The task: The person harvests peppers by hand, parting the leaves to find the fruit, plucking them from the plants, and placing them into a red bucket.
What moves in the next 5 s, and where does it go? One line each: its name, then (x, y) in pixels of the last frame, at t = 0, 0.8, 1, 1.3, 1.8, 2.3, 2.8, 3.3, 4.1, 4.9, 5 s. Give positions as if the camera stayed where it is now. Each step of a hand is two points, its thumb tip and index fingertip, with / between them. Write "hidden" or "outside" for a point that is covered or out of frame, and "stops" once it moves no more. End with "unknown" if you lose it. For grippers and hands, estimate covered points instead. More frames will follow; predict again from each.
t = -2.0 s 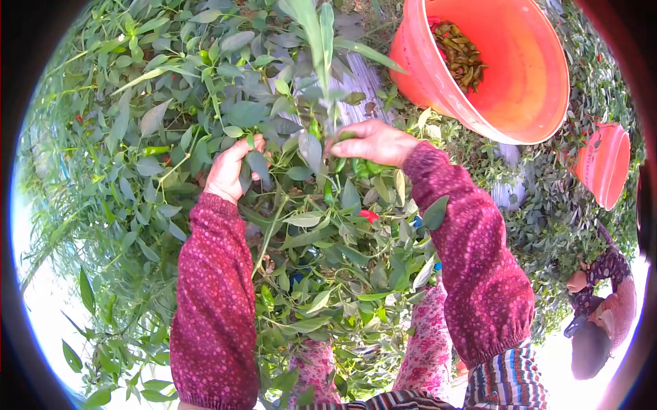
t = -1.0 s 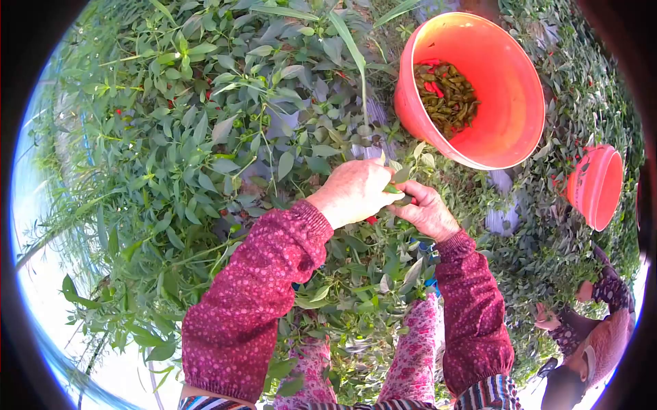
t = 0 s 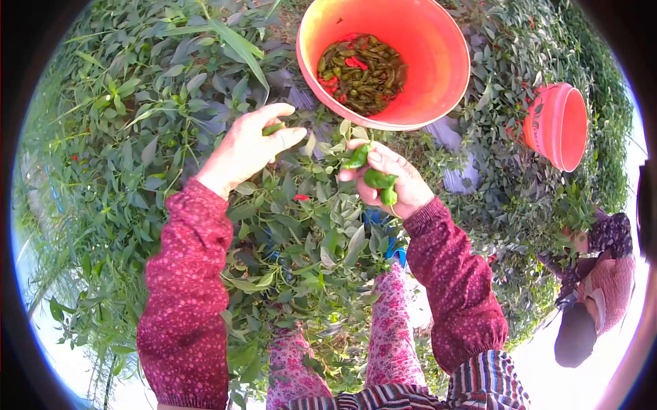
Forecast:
green pepper: hidden hidden hidden hidden hidden hidden hidden hidden (264, 89) (322, 173) (317, 180)
left hand: (295, 132)/(287, 109) (236, 78)/(237, 74) (246, 78)/(245, 74) (228, 87)/(232, 81) (235, 81)/(232, 82) (259, 92)/(251, 87) (242, 104)/(239, 100) (222, 109)/(223, 106) (270, 101)/(266, 89) (322, 235)/(309, 214) (321, 237)/(307, 219)
right hand: (373, 153)/(352, 146) (430, 82)/(444, 60) (433, 75)/(448, 58) (426, 72)/(429, 59) (425, 71)/(422, 64) (424, 69)/(422, 64) (424, 75)/(421, 69) (424, 82)/(421, 77) (415, 71)/(413, 62) (334, 181)/(329, 170) (332, 183)/(327, 173)

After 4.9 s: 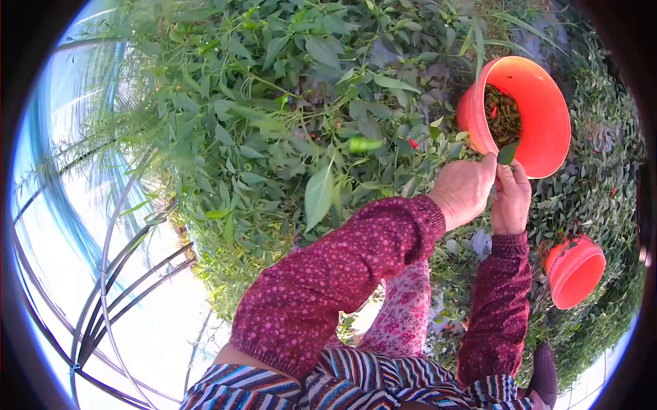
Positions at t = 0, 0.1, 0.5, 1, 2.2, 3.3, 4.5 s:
green pepper: (507, 154) (501, 154) (543, 156) hidden hidden hidden hidden
left hand: (482, 183)/(484, 165) (480, 183)/(479, 167) (402, 260)/(412, 240) (295, 136)/(293, 135) (189, 179)/(180, 172) (248, 160)/(245, 150) (240, 217)/(242, 217)
right hand: (502, 163)/(499, 156) (498, 163)/(495, 156) (550, 155)/(545, 151) (448, 190)/(444, 181) (346, 146)/(337, 139) (317, 212)/(313, 207) (369, 241)/(351, 238)

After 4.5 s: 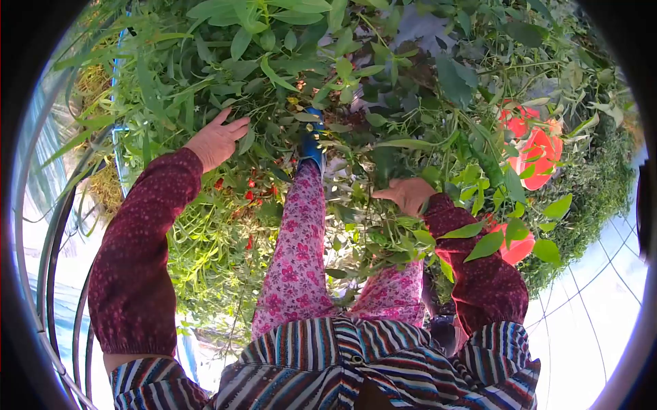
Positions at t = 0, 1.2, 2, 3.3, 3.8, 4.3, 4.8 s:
handful of red and green peppers: hidden hidden (184, 134) (184, 134) (233, 98) (353, 43) (458, 42)
left hand: (220, 152)/(221, 151) (283, 175)/(295, 164) (203, 157)/(195, 143) (210, 155)/(211, 153) (178, 122)/(165, 123) unknown
right hand: (405, 203)/(380, 195) (428, 215)/(407, 210) (239, 116)/(221, 112) (225, 137)/(210, 135) (176, 119)/(179, 104) outside/(299, 6) outside/(437, 0)

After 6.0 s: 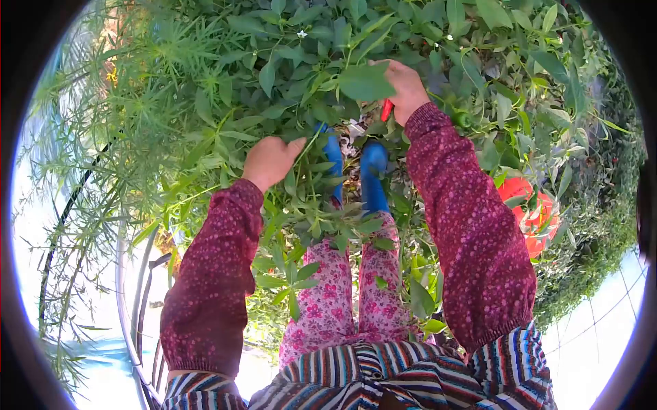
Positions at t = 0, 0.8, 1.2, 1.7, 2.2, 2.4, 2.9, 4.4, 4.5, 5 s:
handful of red and green peppers: (387, 109) (379, 88) (374, 78) (375, 113) (375, 160) (374, 183) (411, 163) hidden hidden hidden
left hand: (301, 146)/(287, 157) (336, 17)/(343, 8) (327, 17)/(342, 13) (327, 38)/(339, 24) (339, 103)/(341, 94) (312, 135)/(317, 126) (329, 51)/(336, 46) (335, 105)/(344, 88) (338, 103)/(350, 82) (319, 83)/(327, 83)
right hand: (371, 66)/(367, 71) (338, 46)/(355, 28) (337, 40)/(341, 37) (345, 44)/(350, 49) (351, 135)/(356, 130) (345, 148)/(340, 146) (399, 124)/(396, 107) (356, 92)/(362, 88) (362, 98)/(371, 96) (414, 83)/(406, 85)

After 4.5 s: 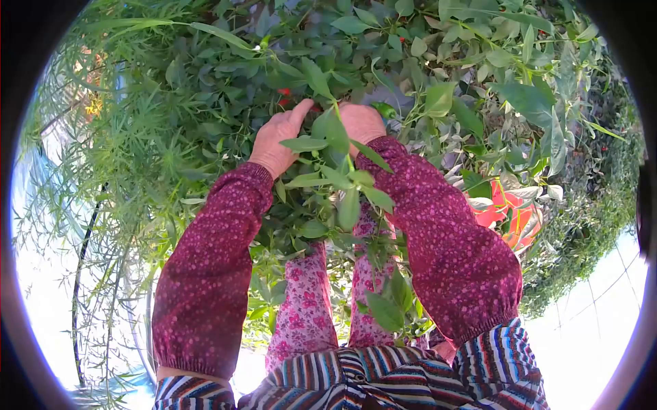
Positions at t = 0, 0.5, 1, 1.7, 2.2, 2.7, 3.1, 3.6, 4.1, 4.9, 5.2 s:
handful of red and green peppers: hidden hidden hidden hidden hidden (415, 200) (429, 199) (446, 198) (419, 170) hidden hidden
left hand: (301, 134)/(310, 113) (283, 113)/(291, 110) (303, 119)/(309, 114) (349, 130)/(364, 116) (454, 252)/(457, 245) (461, 234)/(472, 203) (452, 175)/(457, 155) (467, 139)/(457, 123) (282, 132)/(279, 119) (278, 189)/(283, 166) (276, 199)/(282, 179)
right hand: (322, 128)/(332, 122) (370, 110)/(364, 111) (320, 152)/(328, 136) (335, 188)/(336, 174) (352, 199)/(359, 190) (409, 179)/(400, 180) (439, 169)/(422, 168) (459, 168)/(440, 163) (421, 146)/(405, 134) (295, 162)/(286, 126) (298, 173)/(291, 135)

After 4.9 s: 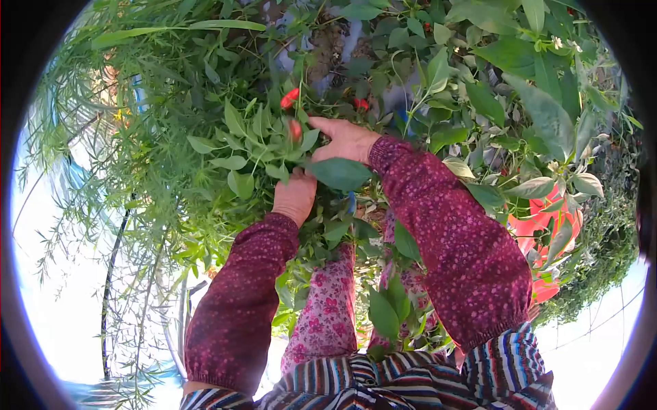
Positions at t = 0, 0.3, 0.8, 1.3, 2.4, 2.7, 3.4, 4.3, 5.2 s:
left hand: (301, 185)/(305, 162) (298, 196)/(303, 175) (281, 139)/(290, 124) (306, 112)/(318, 105) (288, 126)/(288, 108) (288, 124)/(295, 102) (240, 50)/(240, 44) (254, 104)/(258, 97) (371, 98)/(363, 97)
right hand: (312, 157)/(303, 122) (317, 168)/(309, 131) (319, 166)/(309, 132) (329, 172)/(307, 144) (325, 179)/(304, 140) (321, 177)/(301, 139) (322, 179)/(300, 146) (326, 176)/(306, 148) (321, 164)/(310, 164)

